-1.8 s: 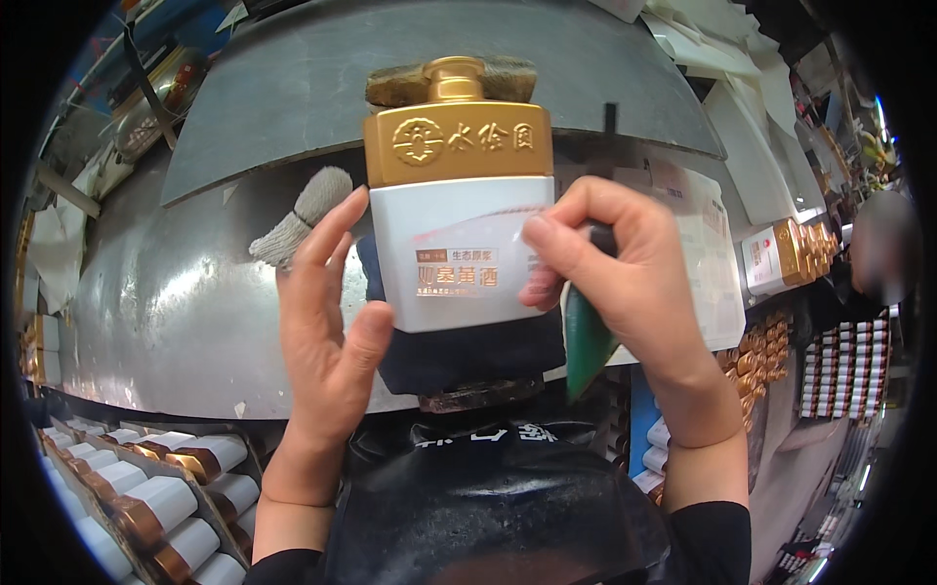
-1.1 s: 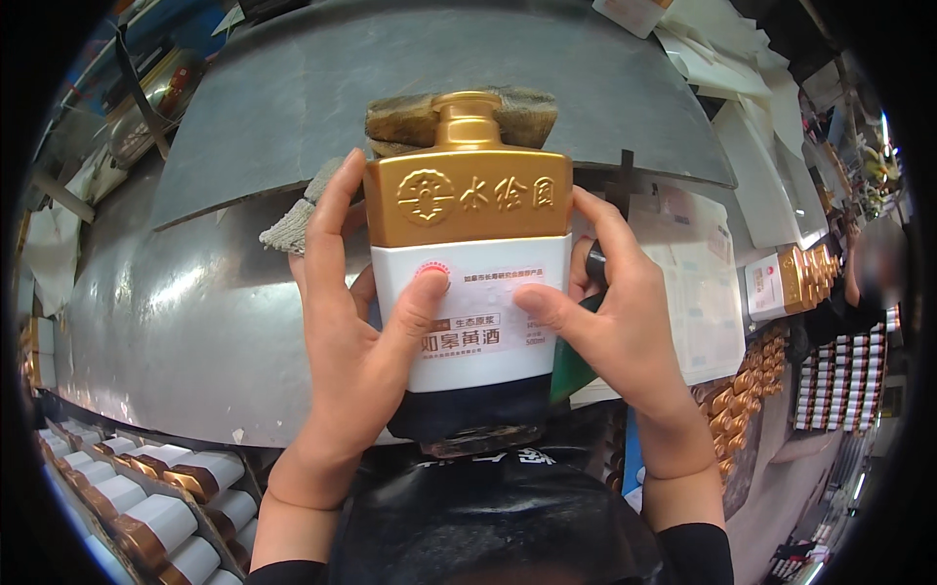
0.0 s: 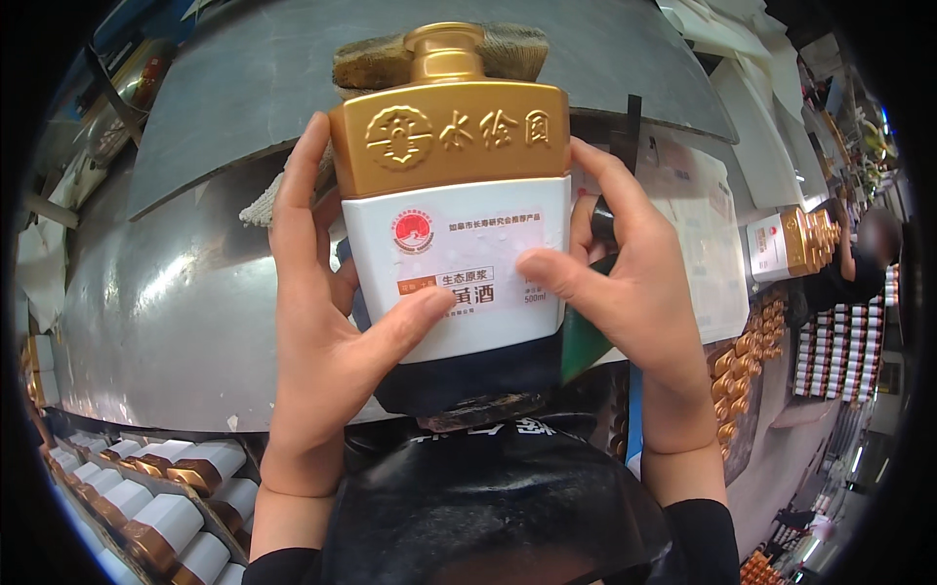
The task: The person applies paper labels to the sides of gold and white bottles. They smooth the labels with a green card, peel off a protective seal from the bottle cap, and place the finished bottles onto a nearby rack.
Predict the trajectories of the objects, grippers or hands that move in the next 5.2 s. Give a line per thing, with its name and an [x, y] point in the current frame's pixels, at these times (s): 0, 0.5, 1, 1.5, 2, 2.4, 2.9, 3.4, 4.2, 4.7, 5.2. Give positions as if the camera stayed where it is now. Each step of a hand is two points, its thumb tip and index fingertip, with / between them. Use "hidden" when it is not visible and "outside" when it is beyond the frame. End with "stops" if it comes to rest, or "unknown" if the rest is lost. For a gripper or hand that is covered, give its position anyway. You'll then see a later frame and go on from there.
gold and white bottle: [455, 202] [457, 206] [467, 202] [473, 198] [473, 195] [467, 195] [458, 193] [455, 205] stops
green scraper card with black notched strip: [590, 322] [608, 404] [511, 457] [505, 460] [501, 460] [502, 462] [505, 462] [618, 327] [592, 308] [600, 338] [600, 308]
left hand: [444, 278]/[324, 127] [385, 277]/[327, 153] [414, 262]/[466, 196] [435, 277]/[505, 231] [444, 284]/[513, 244] [441, 287]/[513, 246] [440, 288]/[519, 244] [411, 273]/[339, 136] [418, 232]/[329, 129] [432, 301]/[336, 154] [430, 243]/[325, 116]
right hand: [520, 259]/[557, 151] [607, 351]/[577, 303] [502, 402]/[473, 384] [490, 406]/[471, 384] [491, 403]/[468, 382] [479, 407]/[467, 380] [494, 404]/[467, 381] [559, 254]/[581, 244] [525, 231]/[582, 240] [531, 285]/[579, 267] [526, 236]/[582, 233]

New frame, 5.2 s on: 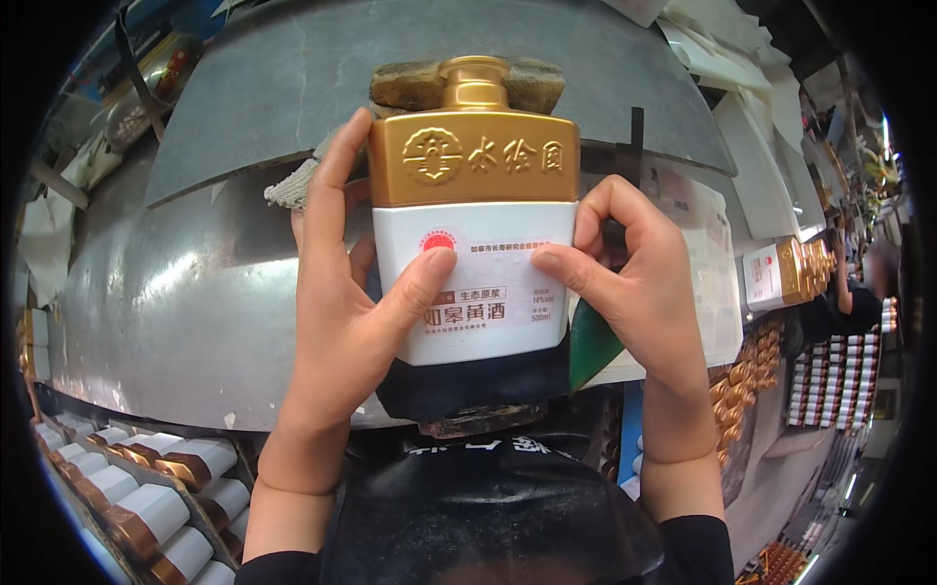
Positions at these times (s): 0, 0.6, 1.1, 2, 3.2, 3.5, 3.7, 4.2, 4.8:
green scraper card with black notched strip: [600, 322] [601, 345] [666, 258] [515, 467] [636, 374] [662, 348] [693, 275] [696, 272] [609, 291]
clear front label with red logo: [483, 284] [485, 280] [520, 278] stops
left hand: [450, 252]/[360, 128] [443, 316]/[361, 170] [451, 325]/[371, 180] [446, 311]/[365, 171] [442, 310]/[369, 172] [435, 309]/[371, 176] [448, 318]/[379, 181] [457, 313]/[374, 182] [459, 307]/[368, 180]
right hand: [536, 253]/[587, 253] [549, 284]/[589, 273] [640, 270]/[684, 193] [505, 428]/[498, 411] unknown

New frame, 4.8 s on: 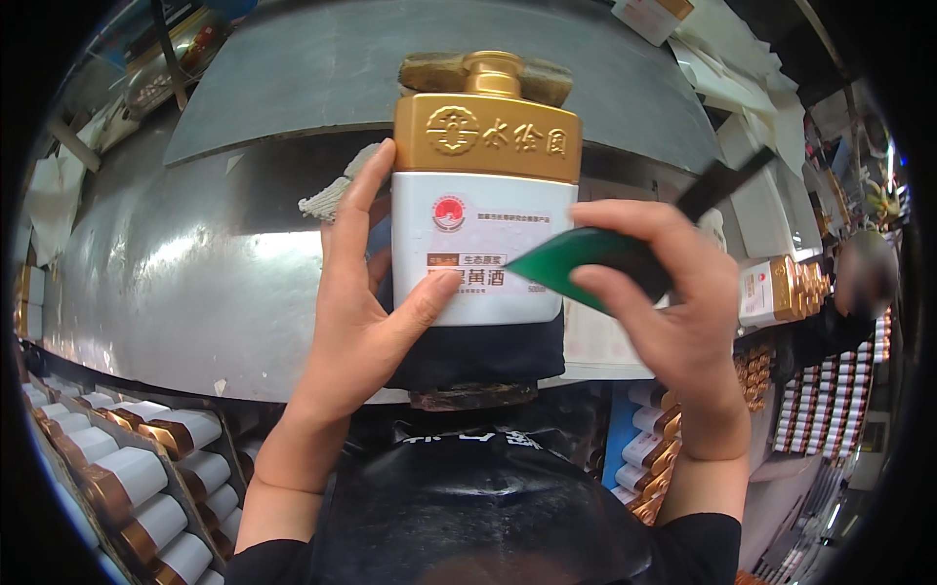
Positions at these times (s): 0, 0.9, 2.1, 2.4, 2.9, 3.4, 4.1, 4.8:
green scraper card with black notched strip: [600, 263] [583, 168] [566, 237] [635, 373] [674, 321] [672, 381] [727, 300] [672, 237]
small clear neck label strip: hidden hidden hidden hidden [662, 253] [633, 347] [582, 263] [525, 149]
left hand: [460, 274]/[386, 154] [329, 248]/[349, 184] [407, 289]/[402, 213] [292, 231]/[306, 182] [260, 186]/[277, 149] [264, 179]/[272, 136] [497, 311]/[535, 253] [477, 122]/[511, 190]
right hand: [577, 262]/[586, 208] [575, 215]/[555, 184] [596, 279]/[573, 268] [623, 391]/[622, 369] [667, 290]/[666, 264] [636, 376]/[652, 350] [605, 302]/[608, 266] [569, 161]/[544, 124]

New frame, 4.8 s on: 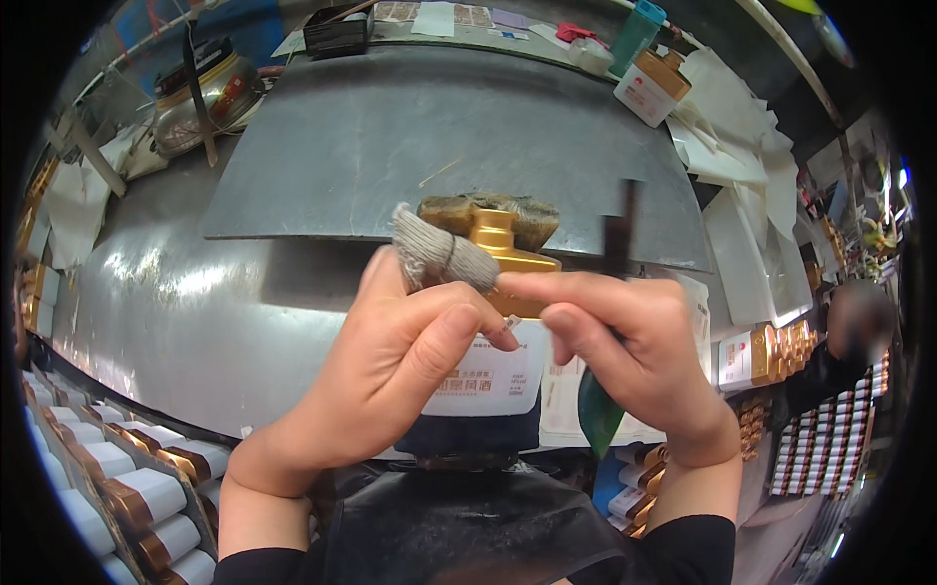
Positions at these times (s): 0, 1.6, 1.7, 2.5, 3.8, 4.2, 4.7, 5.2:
green scraper card with black notched strip: [603, 380] [591, 300] [592, 300] [585, 277] [587, 266] [591, 267] [593, 266] [586, 272]
small clear neck label strip: [508, 319] [493, 246] stops
left hand: [475, 316]/[497, 342] [482, 251]/[463, 220] [478, 249]/[461, 220] [481, 250]/[471, 224] [472, 262]/[480, 233] [472, 257]/[480, 229] [476, 259]/[475, 235] [471, 260]/[470, 234]
right hand: [538, 325]/[526, 292] [524, 248]/[530, 254] [525, 246]/[531, 253] [515, 250]/[539, 232] [511, 250]/[544, 231] [518, 253]/[543, 228] [518, 247]/[543, 222] [514, 231]/[534, 220]

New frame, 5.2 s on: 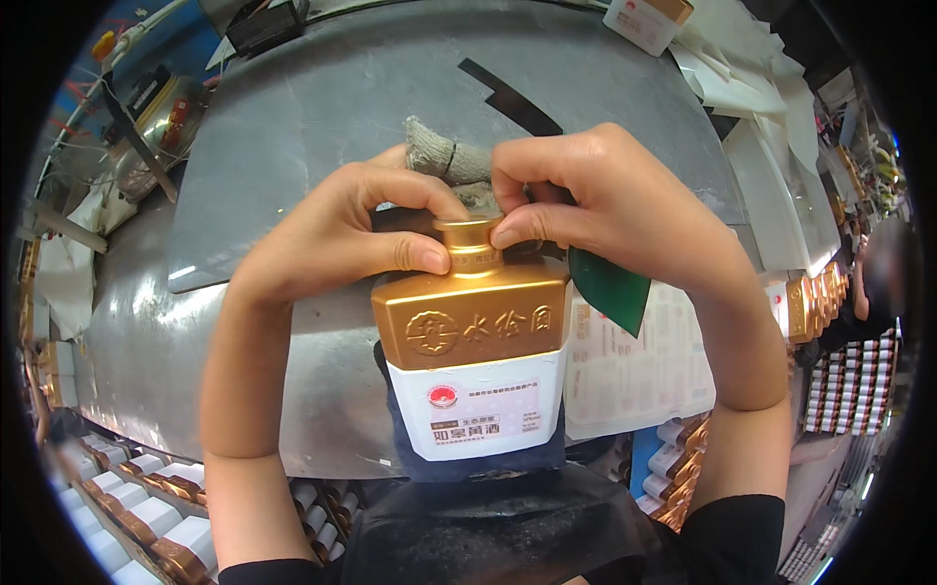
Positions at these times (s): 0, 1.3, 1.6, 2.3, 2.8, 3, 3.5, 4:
gold and white bottle: [471, 348] [509, 357] [509, 357] [483, 353] [639, 446] [804, 154] [665, 41] hidden
green scraper card with black notched strip: [605, 275] [682, 367] [672, 364] [514, 264] [718, 388] [846, 173] [712, 52] [665, 95]
clear front label with red logo: [483, 412] [483, 412] [483, 412] [483, 412] [558, 416] [756, 187] [650, 53] hidden
left hand: [450, 279]/[448, 236] [386, 299]/[406, 248] [499, 321]/[479, 252] [365, 242]/[398, 223] [261, 403]/[326, 306] [192, 371]/[219, 309] [204, 385]/[231, 354] unknown
right hand: [501, 233]/[527, 209] [659, 315]/[655, 332] [643, 302]/[638, 319] [451, 213]/[457, 204] [663, 309]/[661, 262] [818, 48]/[808, 69] outside/[696, 18] outside

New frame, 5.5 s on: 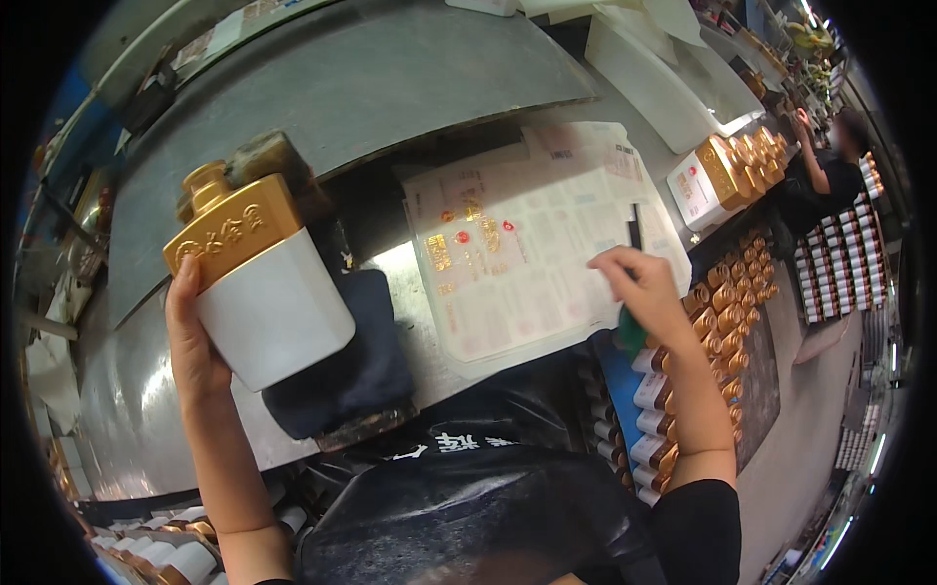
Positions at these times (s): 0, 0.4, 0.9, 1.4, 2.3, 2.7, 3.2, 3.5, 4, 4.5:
gold and white bottle: [258, 281] [261, 287] [269, 277] [269, 268] [269, 268] [269, 268] [269, 268] [269, 268] [265, 260] [264, 262]
green scraper card with black notched strip: [631, 319] [572, 326] [634, 347] [579, 315] [680, 332] [691, 348] [702, 341] [685, 322] [363, 343] [396, 310]
clear front label with red logo: [504, 244] [504, 243] [579, 255] [601, 242] [601, 242] [601, 242] [601, 242] [601, 242] [601, 242] hidden
clear back label with barcode: hidden hidden hidden hidden [655, 254] [663, 278] [690, 298] [669, 265] [285, 306] [290, 304]
left hand: [186, 259]/[211, 244] [203, 325]/[207, 304] [199, 324]/[214, 304] [182, 344]/[179, 307] [148, 323]/[141, 296] [145, 330]/[136, 299] [136, 333]/[113, 292] [312, 372]/[341, 339] [326, 369]/[208, 273] [251, 285]/[184, 223]
right hand: [605, 264]/[594, 267] [543, 293]/[519, 263] [619, 304]/[598, 271] [543, 271]/[530, 236] [674, 279]/[669, 260] [686, 289]/[691, 269] [710, 295]/[709, 301] [690, 257]/[696, 261] [295, 286]/[316, 284] [327, 256]/[341, 180]

